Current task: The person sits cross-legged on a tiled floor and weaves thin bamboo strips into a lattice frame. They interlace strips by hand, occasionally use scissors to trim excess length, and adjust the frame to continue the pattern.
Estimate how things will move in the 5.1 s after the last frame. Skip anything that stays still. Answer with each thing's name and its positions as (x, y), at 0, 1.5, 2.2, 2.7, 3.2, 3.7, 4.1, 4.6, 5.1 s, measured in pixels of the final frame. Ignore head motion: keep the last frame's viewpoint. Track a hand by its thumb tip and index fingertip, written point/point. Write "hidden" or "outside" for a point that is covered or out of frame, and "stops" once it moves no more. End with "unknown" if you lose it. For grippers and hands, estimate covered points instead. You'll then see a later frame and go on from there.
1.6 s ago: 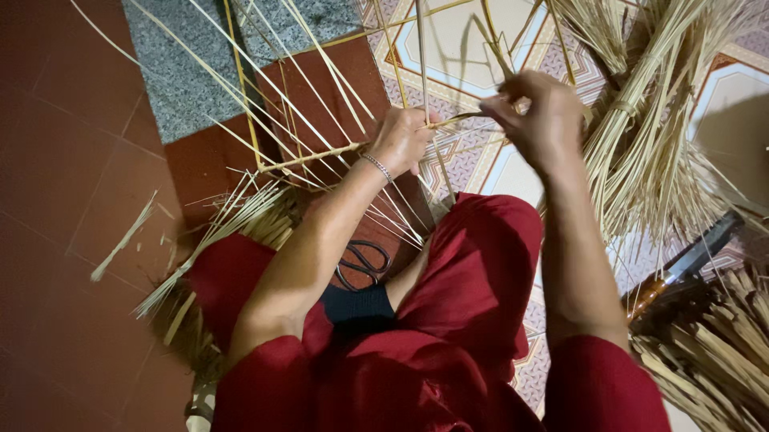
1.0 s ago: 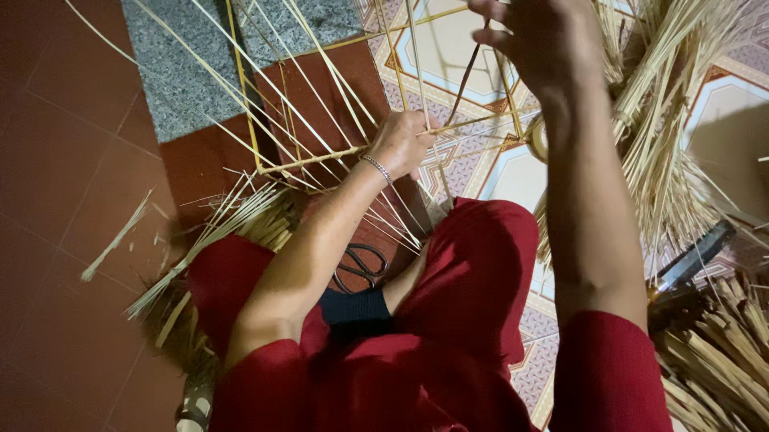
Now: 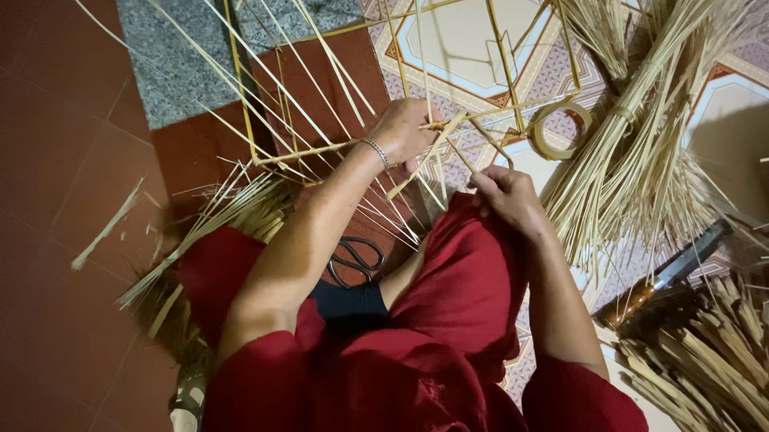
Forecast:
flat tan binding strip: (461, 154) (494, 143) (481, 126) (474, 117) (469, 142) (471, 71) (461, 122) (450, 165) (466, 150)
left hand: (437, 133)/(440, 131) (445, 120)/(421, 101) (441, 127)/(445, 115) (433, 134)/(440, 132) (435, 133)/(438, 97) (443, 133)/(449, 121) (438, 132)/(448, 130) (455, 98)/(447, 129) (439, 126)/(437, 132)
right hand: (473, 179)/(470, 185) (545, 137)/(532, 155) unknown

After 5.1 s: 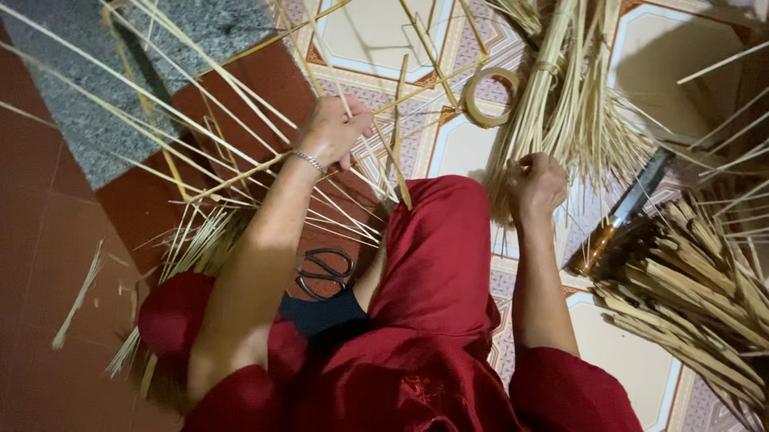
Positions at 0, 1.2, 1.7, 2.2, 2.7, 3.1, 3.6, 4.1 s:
flat tan binding strip: (398, 138) (398, 138) (405, 139) (401, 138) (406, 133) (409, 142) (378, 55) (381, 72)
thin pale bamboo stick: hidden (390, 247) (287, 240) (294, 53) (346, 82) (360, 100) (366, 128) (364, 98)
left hand: (367, 118)/(367, 125) (412, 222)/(402, 233) (284, 224)/(291, 225) (281, 20)/(283, 4) (361, 88)/(352, 82) (368, 103)/(360, 107) (364, 116)/(361, 86) (371, 114)/(376, 106)
right hand: (511, 161)/(522, 164) (364, 285)/(362, 286) (417, 180)/(419, 169) (407, 168)/(406, 175) (416, 162)/(413, 172) (437, 163)/(438, 166) (446, 4)/outside outside/(425, 16)

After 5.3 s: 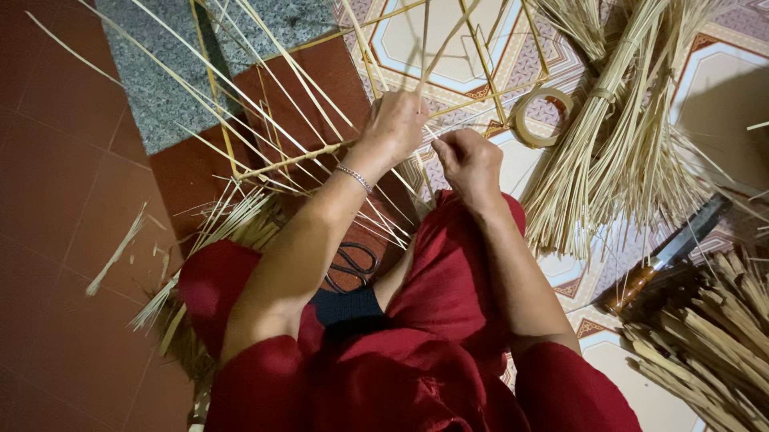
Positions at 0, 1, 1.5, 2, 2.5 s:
flat tan binding strip: (433, 132) (440, 138) (464, 66) (470, 72) (444, 136)
thin pale bamboo stick: (422, 84) (418, 110) (417, 82) (418, 102) (422, 97)
left hand: (418, 117)/(423, 123) (421, 133)/(430, 98) (429, 124)/(424, 109) (428, 126)/(436, 123) (432, 134)/(433, 125)
right hand: (435, 144)/(443, 139) (446, 163)/(447, 169) outside/(541, 33) outside/(496, 38) (457, 146)/(455, 144)

